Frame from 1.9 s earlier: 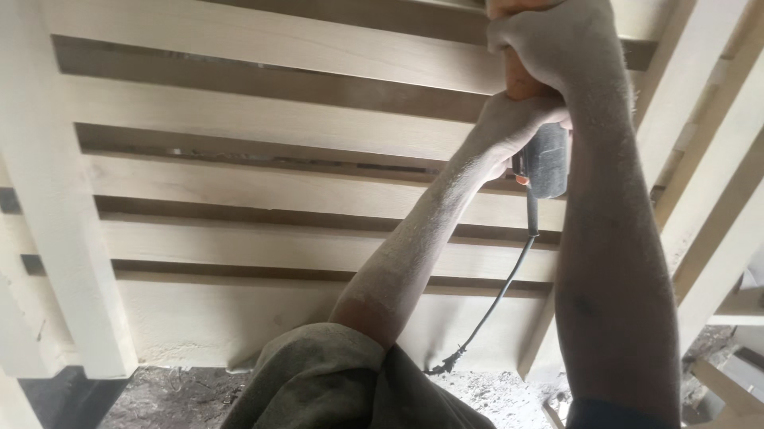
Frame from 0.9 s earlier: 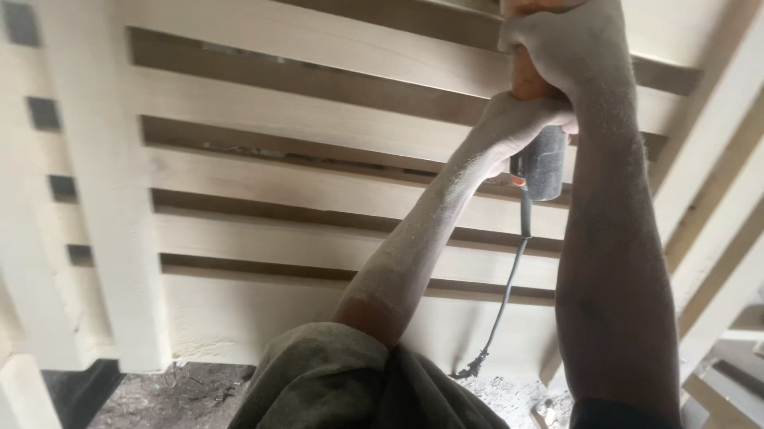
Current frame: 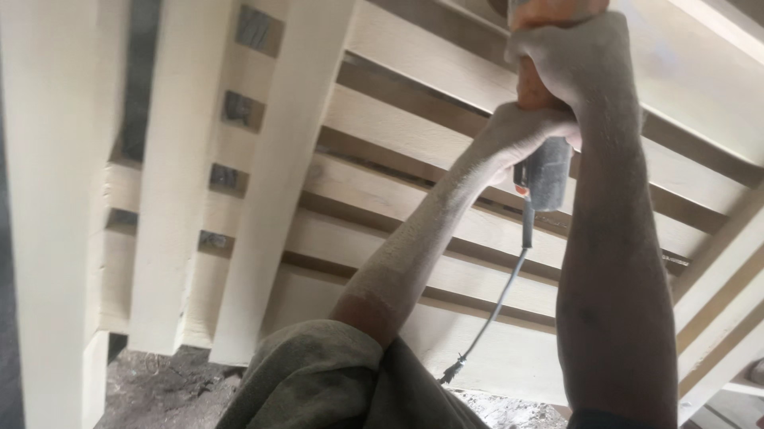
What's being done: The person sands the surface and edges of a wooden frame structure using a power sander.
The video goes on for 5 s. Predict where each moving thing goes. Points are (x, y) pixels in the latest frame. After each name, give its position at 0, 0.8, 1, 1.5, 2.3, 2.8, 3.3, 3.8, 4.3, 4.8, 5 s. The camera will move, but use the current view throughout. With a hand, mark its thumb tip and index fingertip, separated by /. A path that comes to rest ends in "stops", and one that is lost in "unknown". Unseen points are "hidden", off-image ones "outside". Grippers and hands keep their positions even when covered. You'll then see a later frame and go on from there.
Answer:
orange and black corded power sander: (546, 86) (634, 158) (577, 132) (635, 184) (572, 128) (473, 69) (446, 72) (450, 64) (467, 64) (483, 78) (471, 63)
left hand: (582, 142)/(569, 135) (651, 210)/(634, 202) (606, 187)/(590, 180) (654, 232)/(636, 216) (597, 185)/(582, 180) (494, 128)/(491, 123) (460, 138)/(460, 130) (466, 126)/(466, 123) (498, 127)/(493, 119) (507, 141)/(502, 135) (501, 123)/(498, 116)
right hand: (511, 52)/(521, 36) (626, 129)/(631, 121) (561, 103)/(574, 95) (623, 157)/(635, 144) (553, 103)/(571, 88) (447, 29)/(463, 21) (414, 35)/(443, 24) (421, 24)/(445, 17) (441, 28)/(457, 20) (456, 46)/(479, 41) (440, 27)/(456, 14)

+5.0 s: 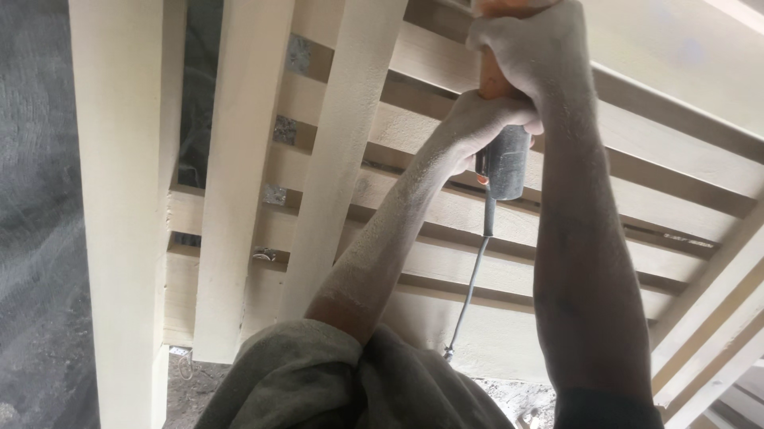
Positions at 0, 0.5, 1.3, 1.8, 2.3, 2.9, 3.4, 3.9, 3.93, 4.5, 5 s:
orange and black corded power sander: (507, 75) (503, 68) (652, 142) (734, 173) (676, 139) (738, 175) (760, 188) (746, 212) (747, 211) (652, 150) (742, 200)
left hand: (539, 131)/(532, 122) (533, 119)/(529, 112) (686, 186)/(666, 177) (759, 217)/(730, 205) (701, 177)/(672, 170) (762, 220)/(731, 209) outside/(752, 218) (755, 255)/(731, 246) (753, 254)/(729, 245) (677, 196)/(655, 182) (759, 247)/(730, 237)
right hand: (479, 44)/(493, 29) (468, 38)/(485, 21) (636, 113)/(654, 101) (725, 146)/(741, 141) (664, 115)/(677, 105) (732, 151)/(750, 136) (761, 156)/outside (747, 185)/(754, 169) (747, 183)/(753, 168) (648, 126)/(658, 111) (739, 175)/(747, 163)

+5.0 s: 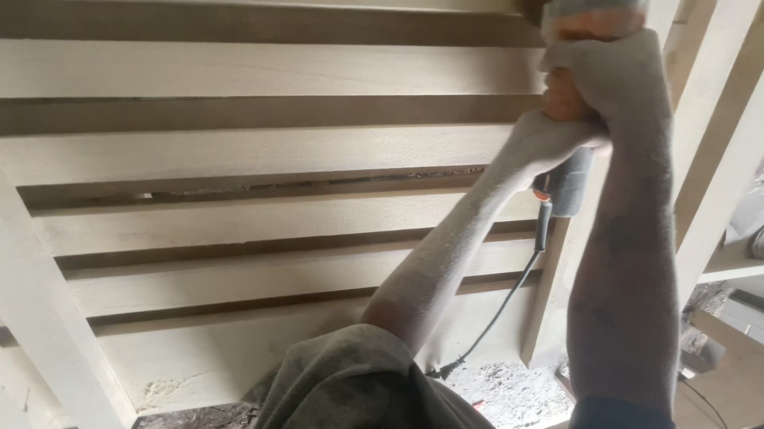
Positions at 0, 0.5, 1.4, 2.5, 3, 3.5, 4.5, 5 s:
orange and black corded power sander: (574, 94) (526, 85) (569, 96) (581, 93) (508, 93) (547, 88) (172, 74) (116, 71)
left hand: (604, 148)/(587, 142) (562, 145)/(553, 140) (600, 148)/(582, 144) (607, 144)/(589, 141) (547, 139)/(532, 128) (576, 138)/(558, 132) (233, 127)/(246, 111) (183, 123)/(203, 110)
right hand: (552, 66)/(568, 47) (509, 51)/(532, 12) (548, 64)/(561, 48) (556, 62)/(583, 46) (479, 67)/(503, 40) (524, 51)/(536, 38) (109, 50)/(146, 32) (38, 58)/(65, 24)

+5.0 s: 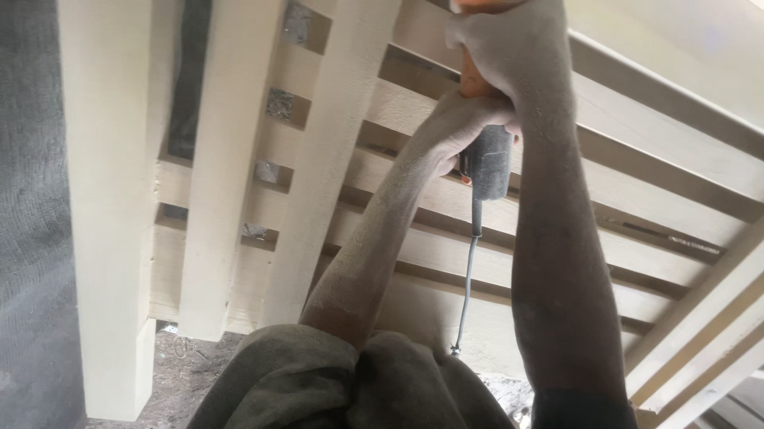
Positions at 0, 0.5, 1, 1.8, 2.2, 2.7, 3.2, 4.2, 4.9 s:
orange and black corded power sander: (488, 74) (611, 140) (743, 208) (605, 117) (727, 185) (582, 93) (683, 157) hidden outside
left hand: (519, 132)/(514, 122) (639, 190)/(619, 181) (751, 253)/(729, 241) (632, 158)/(611, 157) (735, 233)/(715, 224) (605, 143)/(577, 138) (695, 196)/(653, 186) (507, 241)/(494, 234) (317, 287)/(276, 261)
right hand: (453, 46)/(474, 26) (587, 113)/(607, 99) (738, 180)/(747, 173) (579, 92)/(587, 80) (723, 156)/(737, 140) (594, 93)/(597, 73) (689, 143)/(695, 137) unknown

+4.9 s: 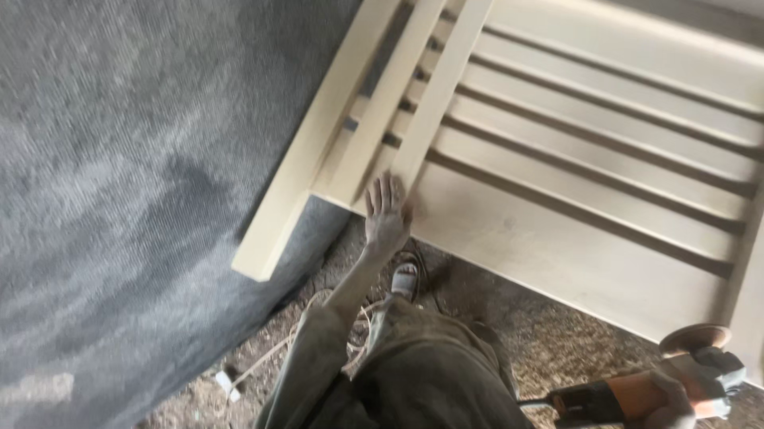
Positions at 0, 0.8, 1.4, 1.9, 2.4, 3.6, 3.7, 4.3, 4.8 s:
orange and black corded power sander: (639, 394) outside outside (673, 345) (665, 355) (670, 298) (667, 309) (653, 325) (653, 322)
left hand: (412, 211)/(390, 181) (480, 351)/(466, 360) outside (638, 371)/(628, 365) (634, 373)/(621, 367) (635, 317)/(626, 317) (627, 325)/(619, 324) (612, 331)/(606, 331) (612, 326)/(605, 327)
right hand: (665, 358)/(669, 342) outside outside (699, 315)/(685, 333) (690, 330)/(681, 346) (703, 281)/(693, 294) (703, 291)/(689, 304) (706, 313)/(682, 324) (706, 311)/(684, 321)

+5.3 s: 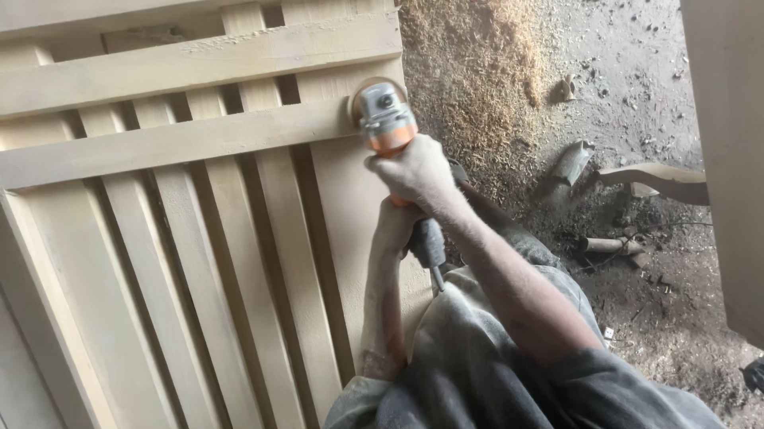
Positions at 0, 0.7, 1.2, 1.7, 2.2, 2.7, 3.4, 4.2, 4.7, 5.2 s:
orange and black corded power sander: (405, 178) (385, 190) (395, 192) (390, 192) (371, 182) (377, 176) (387, 162) (320, 145) (362, 141) (293, 136)
left hand: (429, 205)/(427, 199) (414, 217)/(414, 206) (424, 221)/(421, 211) (418, 222)/(416, 211) (402, 209)/(402, 202) (404, 205)/(405, 201) (420, 196)/(420, 190) (363, 156)/(366, 153) (410, 152)/(408, 154) (337, 144)/(338, 139)
right hand: (371, 163)/(388, 161) (356, 175)/(375, 173) (365, 175)/(383, 172) (359, 175)/(377, 171) (341, 167)/(361, 165) (341, 161)/(359, 160) (358, 159)/(375, 147) (289, 158)/(300, 141) (334, 150)/(347, 133) (263, 151)/(277, 127)

